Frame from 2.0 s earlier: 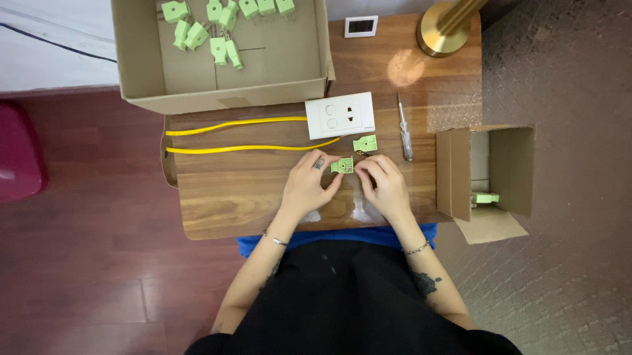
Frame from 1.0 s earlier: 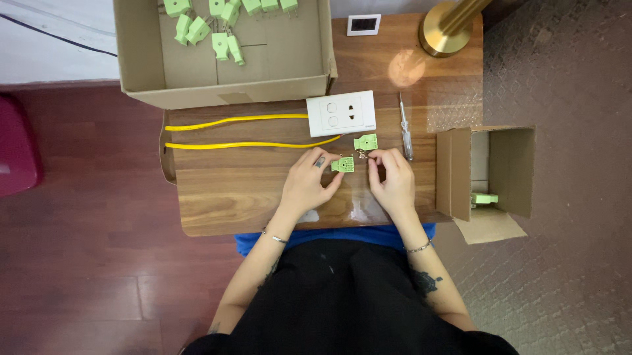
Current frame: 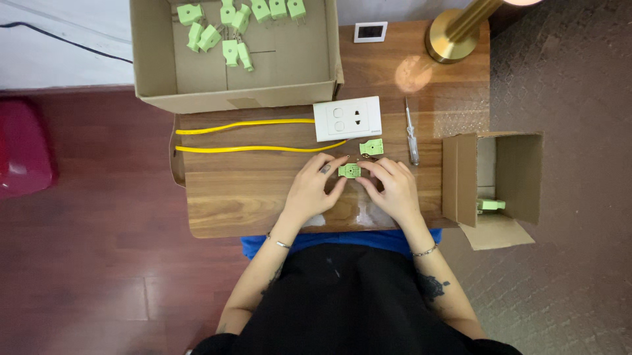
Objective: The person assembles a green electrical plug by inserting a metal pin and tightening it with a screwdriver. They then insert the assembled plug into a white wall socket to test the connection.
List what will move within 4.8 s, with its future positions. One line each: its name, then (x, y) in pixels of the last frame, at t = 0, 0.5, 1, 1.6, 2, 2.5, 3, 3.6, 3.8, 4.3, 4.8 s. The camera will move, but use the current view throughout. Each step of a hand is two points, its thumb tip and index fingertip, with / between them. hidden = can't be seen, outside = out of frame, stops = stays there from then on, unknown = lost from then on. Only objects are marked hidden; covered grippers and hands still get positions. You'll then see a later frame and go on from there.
yellow cable: (246, 148) (246, 148) (245, 157) stops
left hand: (343, 179)/(347, 161) (326, 160)/(337, 149) (328, 161)/(328, 156) (336, 176)/(337, 174) (334, 170)/(335, 172) (336, 171)/(335, 171) (334, 170)/(337, 173) stops
right hand: (358, 177)/(359, 167) (358, 178)/(359, 166) (359, 177)/(359, 165) (358, 177)/(359, 165) (359, 176)/(360, 164) (359, 176)/(359, 164) (360, 175)/(361, 163) (371, 170)/(372, 164) stops

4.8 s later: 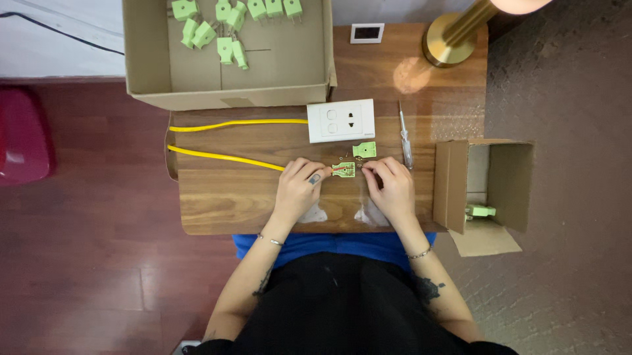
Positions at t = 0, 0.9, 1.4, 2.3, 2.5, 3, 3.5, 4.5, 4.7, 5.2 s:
metal plug pin: (359, 159) (359, 159) (359, 159) (362, 159) (363, 160) (358, 166) (356, 167) (349, 167) stops
right hand: (365, 170)/(364, 168) (358, 174)/(357, 174) (362, 175)/(355, 176) (370, 166)/(368, 163) (371, 165)/(369, 162) (363, 167)/(362, 167) (361, 166)/(361, 167) (352, 172)/(350, 169) stops

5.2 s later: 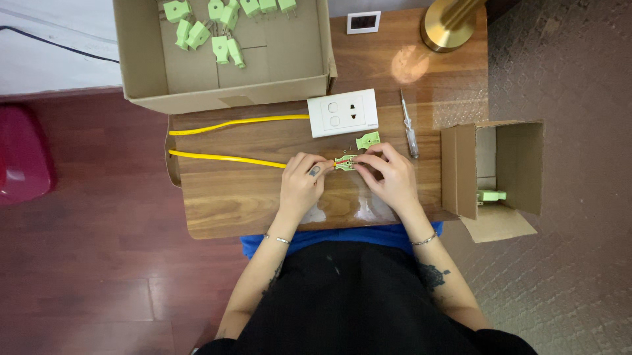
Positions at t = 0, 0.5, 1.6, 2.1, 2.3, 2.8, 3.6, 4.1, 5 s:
green plug cover half: (368, 140) (368, 140) (369, 146) (370, 143) (371, 144) (354, 157) (346, 162) (347, 163) (346, 168)
left hand: (328, 164)/(333, 165) (330, 164)/(332, 165) (329, 163)/(332, 165) (329, 163)/(332, 165) (329, 164)/(332, 165) (328, 164)/(332, 165) (328, 164)/(333, 165) (328, 164)/(332, 165) (344, 173)/(344, 161)
right hand: (357, 164)/(356, 160) (357, 164)/(355, 161) (375, 150)/(368, 138) (370, 151)/(374, 134) (370, 153)/(377, 136) (354, 167)/(356, 148) (349, 170)/(349, 155) (348, 171)/(348, 156) (350, 176)/(350, 166)

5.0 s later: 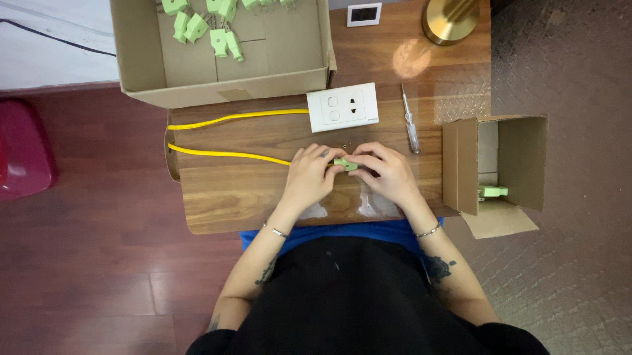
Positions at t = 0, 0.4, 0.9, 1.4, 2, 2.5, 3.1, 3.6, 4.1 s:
left hand: (344, 168)/(344, 156) (341, 162)/(344, 163) (340, 163)/(344, 166) (336, 159)/(342, 160) (330, 155)/(336, 150) (334, 152)/(333, 146) (330, 151)/(328, 149) (344, 164)/(343, 161) (345, 165)/(345, 162)

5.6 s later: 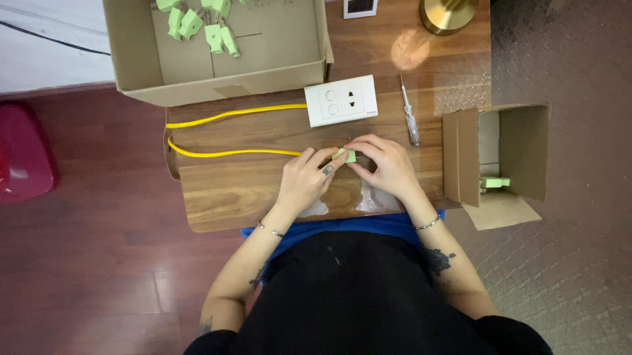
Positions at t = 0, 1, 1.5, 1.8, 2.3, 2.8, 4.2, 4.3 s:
green plug base half: (345, 156) (339, 140) stops
green plug cover half: (345, 155) (339, 139) stops
left hand: (334, 166)/(342, 159) (335, 149)/(336, 141) (335, 145)/(338, 136) (334, 146)/(338, 137) (334, 146)/(338, 137) (336, 147)/(339, 139) stops
right hand: (350, 164)/(347, 149) (363, 142)/(358, 138) (355, 136)/(352, 137) (355, 136)/(352, 141) (353, 135)/(353, 138) (352, 135)/(350, 137) (345, 140)/(343, 140) (347, 139)/(344, 139)

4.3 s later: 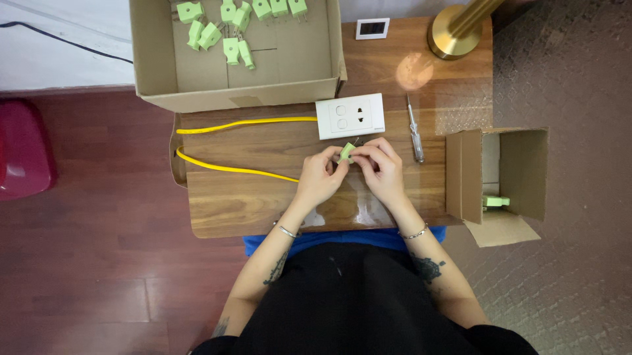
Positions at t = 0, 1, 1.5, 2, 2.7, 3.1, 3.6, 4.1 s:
clear-handled screwdriver: (414, 129) (412, 131) (402, 160) (380, 173) (378, 171) stops
right hand: (355, 153)/(353, 153) (411, 143)/(423, 143) (406, 167)/(410, 161) (386, 180)/(386, 175) (383, 178)/(384, 172) (381, 175)/(384, 162) (382, 180)/(383, 169) (382, 179)/(380, 166)

